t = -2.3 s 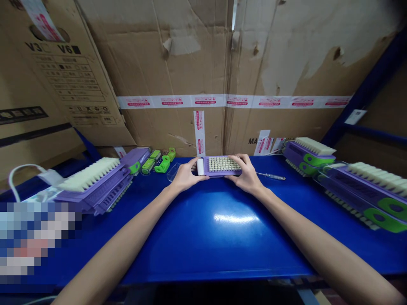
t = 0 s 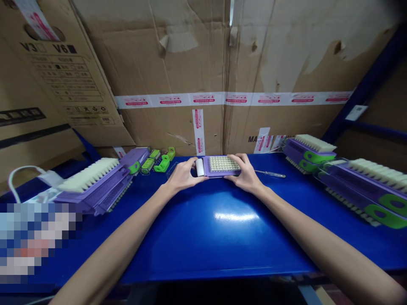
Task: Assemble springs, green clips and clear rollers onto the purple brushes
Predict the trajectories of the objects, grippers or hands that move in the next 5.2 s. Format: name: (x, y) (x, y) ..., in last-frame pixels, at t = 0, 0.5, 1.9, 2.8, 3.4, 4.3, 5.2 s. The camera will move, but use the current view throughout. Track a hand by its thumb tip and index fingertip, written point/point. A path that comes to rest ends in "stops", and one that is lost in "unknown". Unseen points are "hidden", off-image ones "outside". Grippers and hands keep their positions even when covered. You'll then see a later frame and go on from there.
purple brush with white bristles: (219, 165) (221, 164) (219, 164) (222, 160) (232, 151) (218, 167) (217, 165)
clear plastic cover: (172, 171) (172, 171) (172, 171) (179, 168) (187, 167) (196, 164) (199, 162)
left hand: (207, 178)/(202, 160) (209, 174)/(204, 156) (198, 152)/(209, 161) (180, 161)/(173, 160) (186, 164)/(184, 163) (199, 159)/(196, 155) (207, 171)/(198, 153)
right hand: (226, 175)/(227, 155) (228, 173)/(228, 153) (231, 170)/(226, 155) (232, 168)/(230, 150) (230, 161)/(241, 148) (224, 177)/(224, 155) (221, 175)/(230, 150)

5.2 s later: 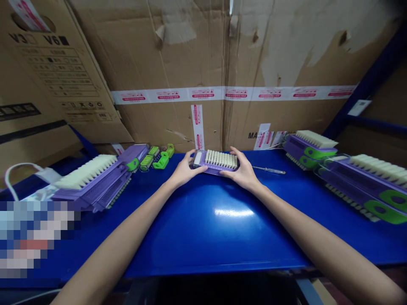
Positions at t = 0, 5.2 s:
purple brush with white bristles: (216, 162) (134, 148)
left hand: (206, 167)/(197, 149) (144, 138)/(124, 132)
right hand: (221, 171)/(229, 146) (229, 160)/(227, 155)

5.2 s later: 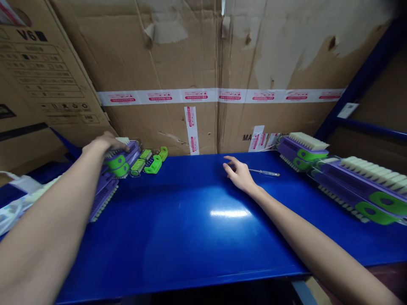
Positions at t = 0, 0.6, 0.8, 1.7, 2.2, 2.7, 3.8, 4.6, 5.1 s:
purple brush with white bristles: (123, 153) (114, 156) stops
purple brush with white bristles: (104, 180) (97, 171) (94, 168) (206, 163) (206, 163) (206, 163) (210, 163) stops
green U-shaped clip: (154, 165) (154, 165) (154, 165) (154, 165) (151, 167) (172, 153) (227, 166) (223, 161) (222, 161)
right hand: (224, 164)/(222, 158) (224, 165)/(222, 159) (224, 165)/(222, 158) (222, 171)/(220, 156) (221, 172)/(220, 155) (221, 168)/(219, 153) (227, 166)/(227, 159) (223, 165)/(225, 154) (220, 168)/(223, 155)

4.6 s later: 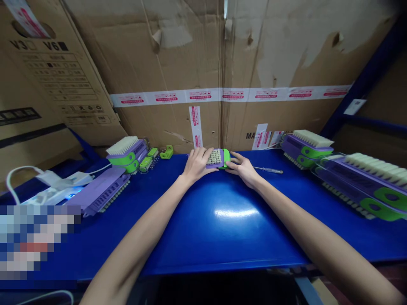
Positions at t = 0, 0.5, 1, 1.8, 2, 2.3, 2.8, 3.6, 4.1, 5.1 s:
green U-shaped clip: (226, 158) (225, 158) (223, 158) (220, 155) (220, 155) (218, 157) (222, 155) (221, 169) hidden hidden
left hand: (217, 170)/(212, 149) (217, 168)/(211, 152) (216, 166)/(216, 151) (214, 166)/(211, 149) (214, 167)/(212, 149) (213, 168)/(211, 150) (217, 168)/(218, 151) (217, 170)/(211, 154) (205, 158)/(203, 151) (157, 162)/(158, 160)
right hand: (225, 162)/(228, 151) (223, 164)/(226, 153) (219, 169)/(224, 152) (221, 166)/(220, 149) (221, 167)/(220, 149) (219, 168)/(218, 149) (218, 170)/(220, 148) (222, 162)/(226, 153) (221, 168)/(218, 157) (218, 172)/(212, 167)

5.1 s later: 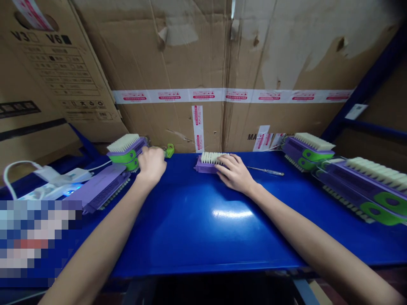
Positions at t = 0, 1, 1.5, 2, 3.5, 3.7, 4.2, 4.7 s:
purple brush with white bristles: (212, 164) (215, 151) stops
white roller in clear holder: hidden (185, 162) (177, 158) stops
small flat green plate: hidden (184, 158) (203, 162) (218, 169) (218, 169) (218, 169) (218, 170) (216, 162)
metal coil springs: hidden hidden hidden hidden (217, 162) (218, 162) (241, 149) (243, 155)
left hand: (159, 160)/(159, 158) (186, 158)/(181, 159) (200, 162)/(202, 164) (172, 151)/(169, 151) (212, 168)/(215, 166) (213, 162)/(215, 157) (215, 169)/(216, 166) (215, 165)/(218, 161)
right hand: (220, 172)/(214, 167) (218, 166)/(216, 155) (221, 167)/(216, 157) (220, 175)/(216, 163) (226, 164)/(220, 155) (225, 165)/(223, 160) (223, 161)/(228, 158) (224, 160)/(228, 158)

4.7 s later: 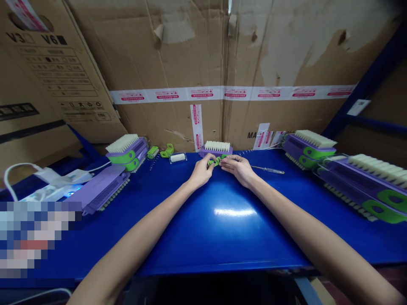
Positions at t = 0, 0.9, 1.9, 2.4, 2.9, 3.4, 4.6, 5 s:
metal coil springs: (242, 154) (242, 154) (242, 153) (242, 153) (239, 155) (238, 155) (233, 161) (232, 162)
right hand: (223, 159)/(227, 158) (220, 160)/(227, 158) (218, 163)/(225, 159) (219, 163)/(225, 159) (217, 168)/(222, 161) (216, 167)/(219, 157) (218, 169)/(215, 166) (217, 169)/(216, 159)

